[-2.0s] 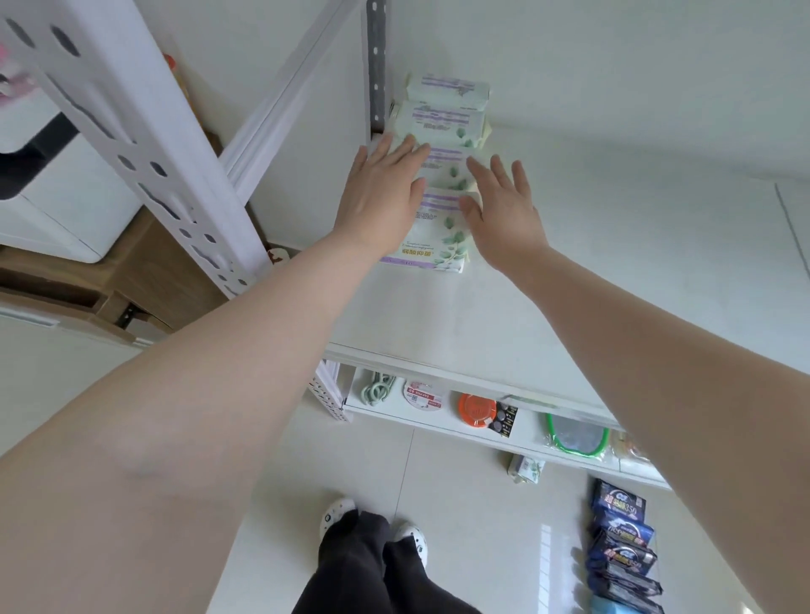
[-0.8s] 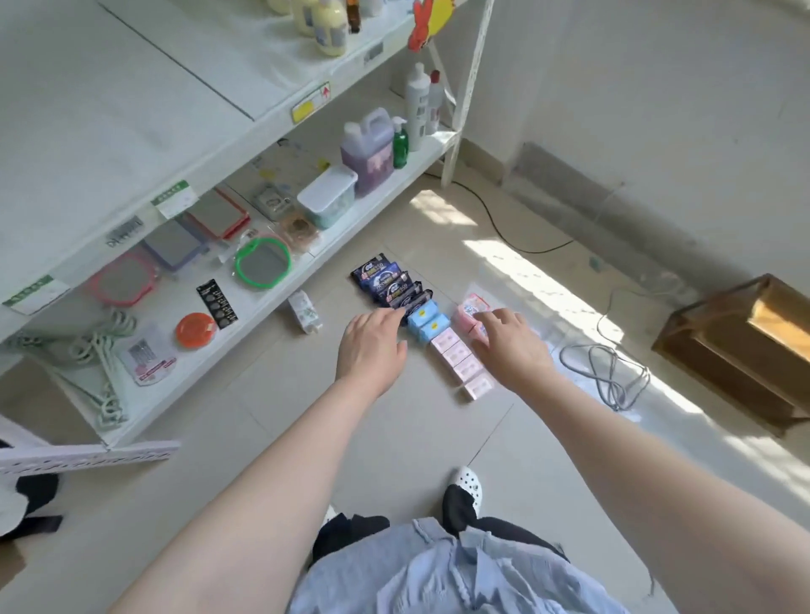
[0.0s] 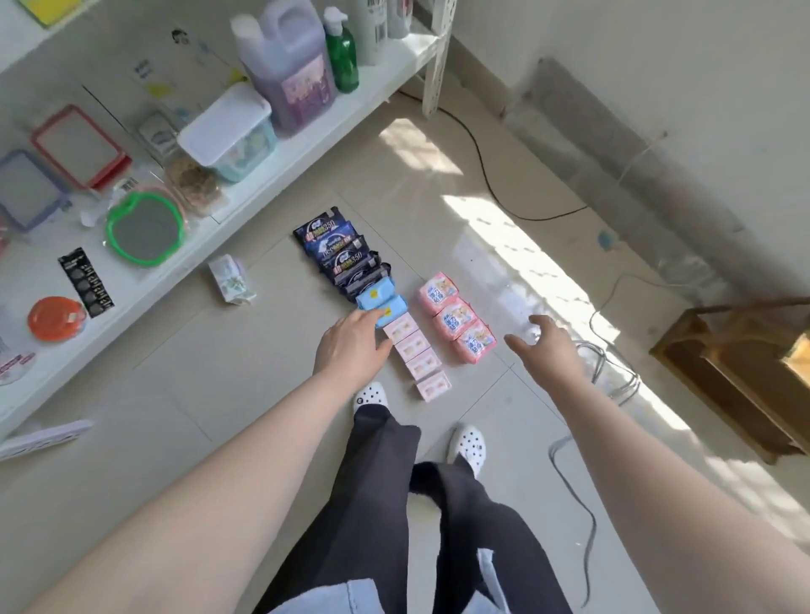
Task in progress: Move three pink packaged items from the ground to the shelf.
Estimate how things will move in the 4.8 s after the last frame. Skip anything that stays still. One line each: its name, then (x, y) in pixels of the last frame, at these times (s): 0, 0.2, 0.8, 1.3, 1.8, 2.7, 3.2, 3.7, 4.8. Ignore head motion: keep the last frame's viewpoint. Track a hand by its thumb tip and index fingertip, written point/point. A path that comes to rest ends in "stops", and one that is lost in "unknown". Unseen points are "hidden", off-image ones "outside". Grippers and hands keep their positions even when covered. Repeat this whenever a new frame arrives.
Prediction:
pink pad pack with bear print: (456, 318) (456, 318) (457, 316) (465, 330) (395, 223) hidden hidden hidden hidden
pink pad pack with bear print: (475, 342) (475, 342) (474, 340) (486, 360) (439, 296) outside outside outside outside
left hand: (385, 335)/(380, 307) (413, 338)/(406, 319) (458, 317)/(436, 319) (464, 338)/(448, 333) (396, 251)/(360, 234) unknown
right hand: (506, 333)/(532, 316) (493, 346)/(514, 335) (475, 335)/(489, 325) (487, 354)/(490, 350) (438, 291)/(441, 285) outside outside outside outside

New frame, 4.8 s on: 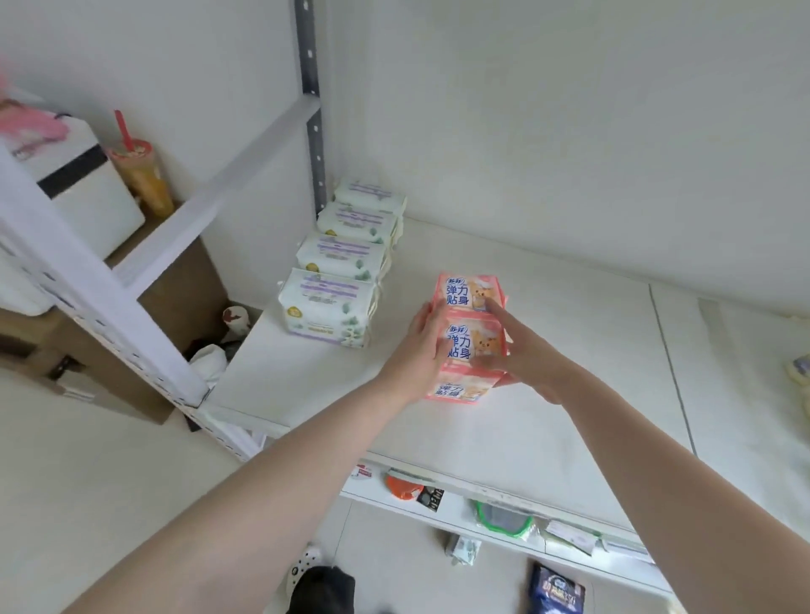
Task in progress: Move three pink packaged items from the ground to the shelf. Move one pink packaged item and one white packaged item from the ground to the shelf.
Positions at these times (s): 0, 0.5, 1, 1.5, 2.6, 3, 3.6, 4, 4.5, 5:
pink pad pack with bear print: (470, 295) (438, 235) (428, 226) (427, 225) (439, 256) stops
pink pad pack with bear print: (468, 354) (429, 286) (425, 277) (423, 280) (423, 299) stops
left hand: (446, 337)/(444, 296) (418, 264)/(417, 234) (413, 256)/(416, 231) (420, 256)/(424, 230) outside outside outside outside outside outside
right hand: (475, 366)/(485, 301) (429, 288)/(453, 240) (431, 269)/(438, 235) (439, 260)/(451, 231) outside outside outside outside outside outside

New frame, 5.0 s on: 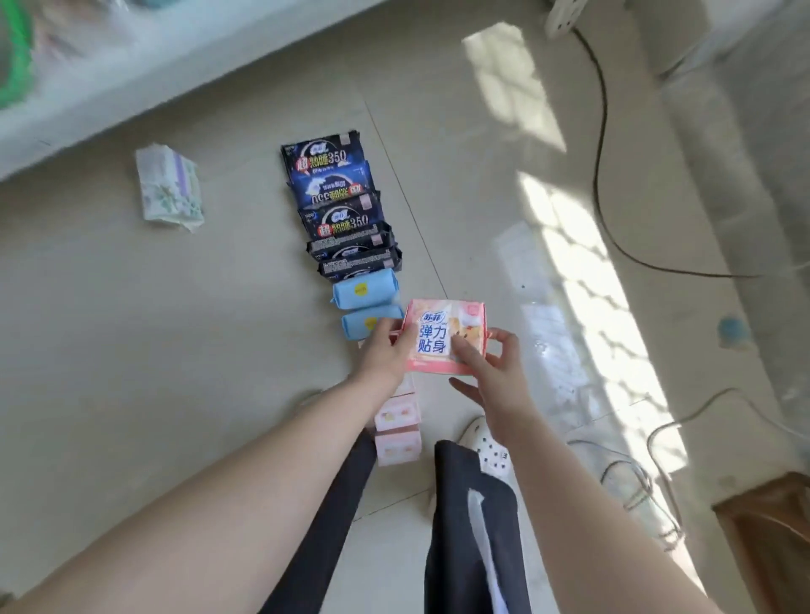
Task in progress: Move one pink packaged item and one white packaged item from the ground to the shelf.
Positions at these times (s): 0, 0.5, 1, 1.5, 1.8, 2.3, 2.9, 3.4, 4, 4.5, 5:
pink pad pack with bear print: (444, 335) (114, 389) outside (94, 274) (188, 273) (199, 272) hidden hidden hidden hidden hidden
white pad pack with purple stripe: (170, 186) (170, 186) (170, 186) (170, 186) (170, 186) (184, 210) outside hidden hidden hidden hidden
left hand: (416, 321)/(414, 329) outside/(56, 331) outside (38, 229)/(53, 239) (138, 193)/(129, 202) (179, 215)/(175, 223) outside unknown
right hand: (453, 343)/(477, 338) (114, 409)/(223, 371) outside/(75, 378) (106, 276)/(170, 278) (198, 275)/(238, 276) (214, 276)/(248, 279) outside unknown

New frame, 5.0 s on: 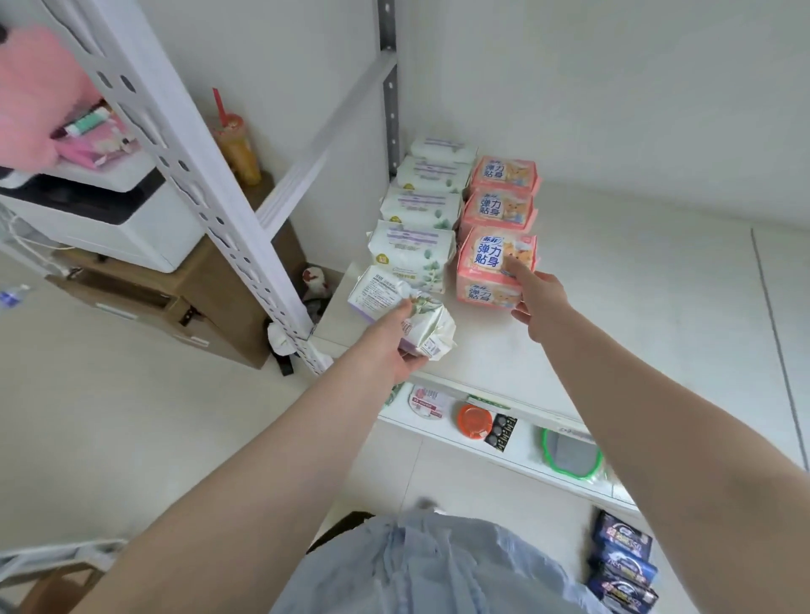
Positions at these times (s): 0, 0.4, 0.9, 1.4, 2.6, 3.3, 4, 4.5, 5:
white pad pack with purple stripe: (402, 311) (402, 315) (393, 306) (395, 299) (399, 304) (396, 242) (405, 227) (393, 314) (391, 286)
left hand: (421, 305)/(419, 316) (422, 307)/(417, 318) (405, 313)/(410, 324) (375, 295)/(384, 295) (400, 313)/(405, 250) (390, 215)/(368, 229) (402, 221)/(381, 196) (393, 332)/(418, 268) (381, 281)/(365, 271)
right hand: (504, 256)/(512, 273) (497, 252)/(497, 275) (431, 305)/(422, 332) (418, 315)/(443, 292) (414, 307)/(431, 308) (435, 253)/(430, 262) (452, 240)/(443, 247) (409, 290)/(428, 297) (421, 294)/(431, 291)

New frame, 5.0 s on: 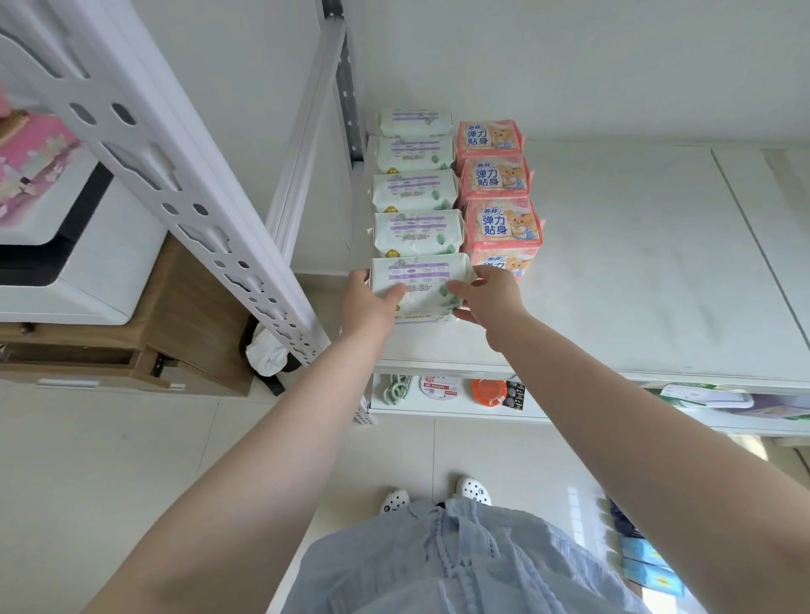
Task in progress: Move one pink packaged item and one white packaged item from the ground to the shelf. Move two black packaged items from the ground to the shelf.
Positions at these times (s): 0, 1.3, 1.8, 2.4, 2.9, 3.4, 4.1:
left hand: (404, 282)/(379, 275) (400, 242)/(359, 214) (486, 192)/(464, 159) (488, 198)/(466, 166) (560, 232)/(561, 197) (751, 538)/(780, 499) outside
right hand: (449, 286)/(455, 279) (499, 250)/(510, 250) (525, 205)/(530, 188) (516, 158)/(508, 142) (591, 247)/(593, 229) (778, 592)/(784, 554) outside

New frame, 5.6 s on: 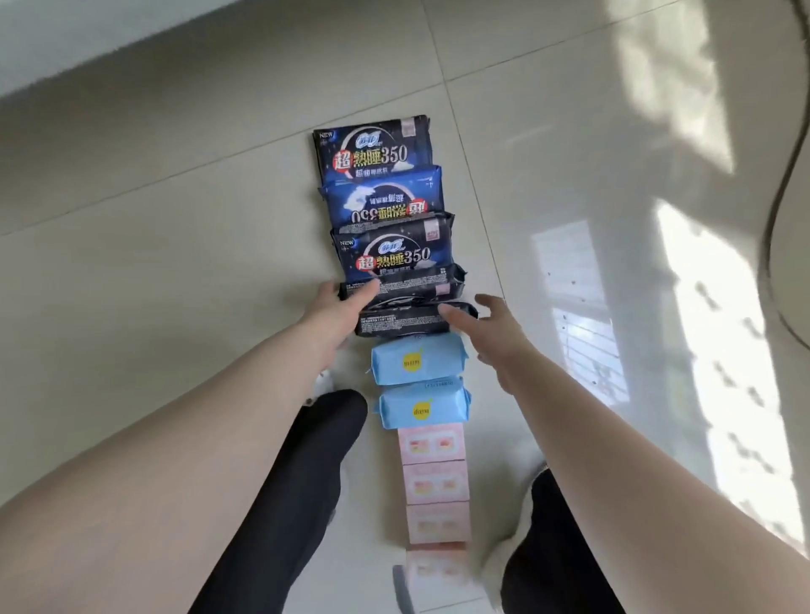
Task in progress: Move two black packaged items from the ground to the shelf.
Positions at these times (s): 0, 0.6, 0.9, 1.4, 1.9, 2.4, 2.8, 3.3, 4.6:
black pad pack: (415, 319) (413, 321) (424, 334) hidden hidden hidden hidden hidden hidden
left hand: (375, 276)/(353, 283) (373, 291)/(359, 294) (351, 296)/(338, 294) unknown
right hand: (442, 306)/(475, 298) (440, 306)/(458, 300) (476, 331)/(484, 318) unknown

